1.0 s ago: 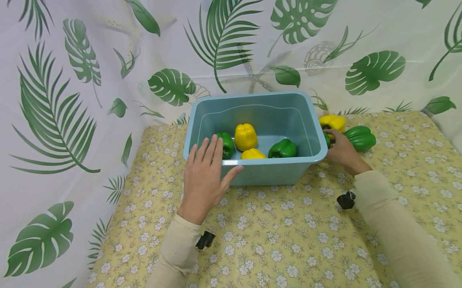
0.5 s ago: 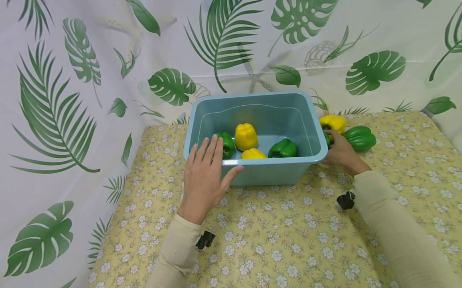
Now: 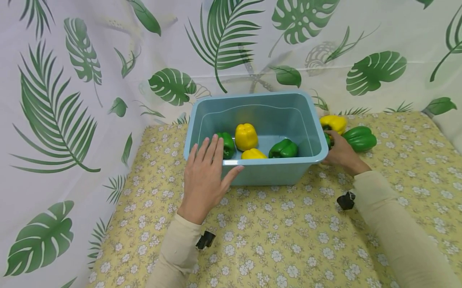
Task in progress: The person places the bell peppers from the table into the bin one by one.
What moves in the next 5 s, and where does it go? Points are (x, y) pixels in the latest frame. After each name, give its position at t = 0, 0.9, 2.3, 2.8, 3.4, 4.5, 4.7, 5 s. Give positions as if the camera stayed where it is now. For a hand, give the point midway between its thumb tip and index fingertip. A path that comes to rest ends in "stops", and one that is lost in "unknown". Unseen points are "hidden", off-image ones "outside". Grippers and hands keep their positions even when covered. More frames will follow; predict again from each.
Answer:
green bell pepper: (328, 141) (330, 142) (335, 130) (337, 126) (341, 115) (332, 105) (328, 105) (325, 106)
right hand: (319, 143) (320, 143) (331, 131) (333, 126) (338, 116) (330, 106) (326, 107) (323, 108)

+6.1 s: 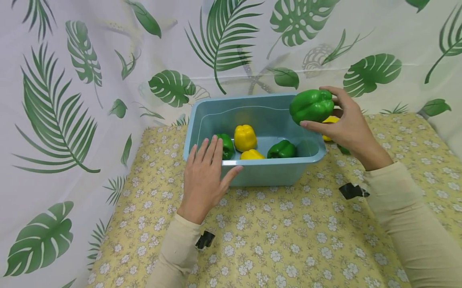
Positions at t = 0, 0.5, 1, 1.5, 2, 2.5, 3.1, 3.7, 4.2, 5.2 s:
green bell pepper: (311, 107) (308, 108) (295, 113) (269, 139) stops
right hand: (313, 109) (308, 109) (309, 108) (313, 108) (317, 105) (323, 104) (330, 107) (340, 114) (348, 119) (353, 130)

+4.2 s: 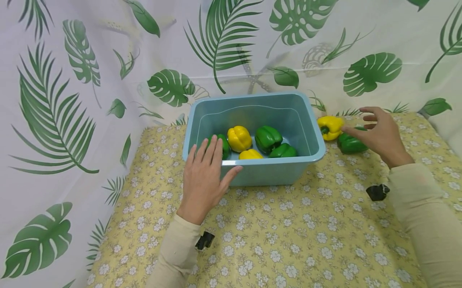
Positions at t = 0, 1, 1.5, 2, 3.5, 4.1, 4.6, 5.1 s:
green bell pepper: (353, 141) (353, 141) (356, 138) (355, 137) (351, 134) (351, 136) (357, 137) (366, 128)
right hand: (349, 119) (353, 130) (352, 133) (351, 134) (349, 136) (349, 137) (354, 136) (359, 127)

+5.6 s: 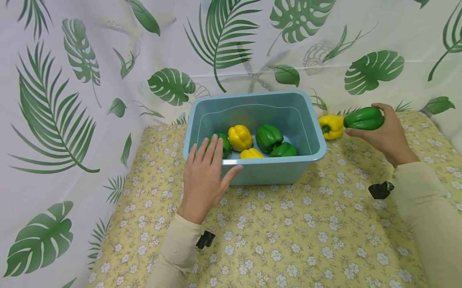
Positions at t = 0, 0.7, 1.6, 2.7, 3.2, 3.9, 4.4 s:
green bell pepper: (364, 119) (355, 107) (341, 101) (324, 102) (318, 104) (313, 106) (309, 108)
right hand: (357, 117) (349, 105) (335, 101) (320, 103) (314, 105) (310, 107) (306, 109)

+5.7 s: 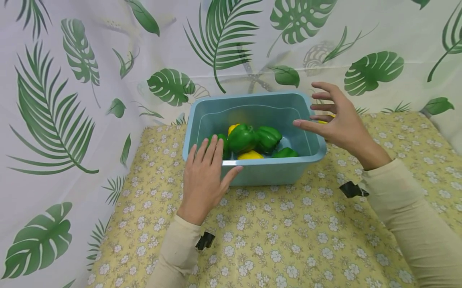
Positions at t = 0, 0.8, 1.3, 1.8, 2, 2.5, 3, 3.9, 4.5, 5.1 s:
right hand: (306, 107) (316, 104) (325, 103) (335, 106) (336, 108) (336, 112) (333, 117) (331, 122) stops

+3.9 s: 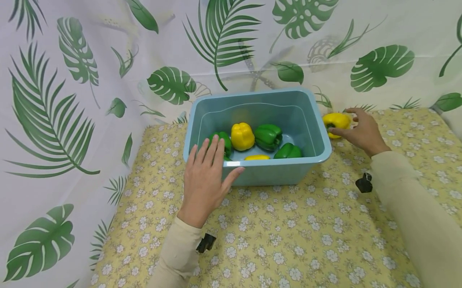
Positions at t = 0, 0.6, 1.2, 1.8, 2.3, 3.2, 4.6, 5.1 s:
yellow bell pepper: (336, 125) (336, 124) (335, 124) (335, 123) (336, 125) (337, 127) (343, 133) (345, 126)
right hand: (336, 120) (334, 122) (336, 122) (335, 122) (335, 124) (336, 126) (342, 131) (344, 125)

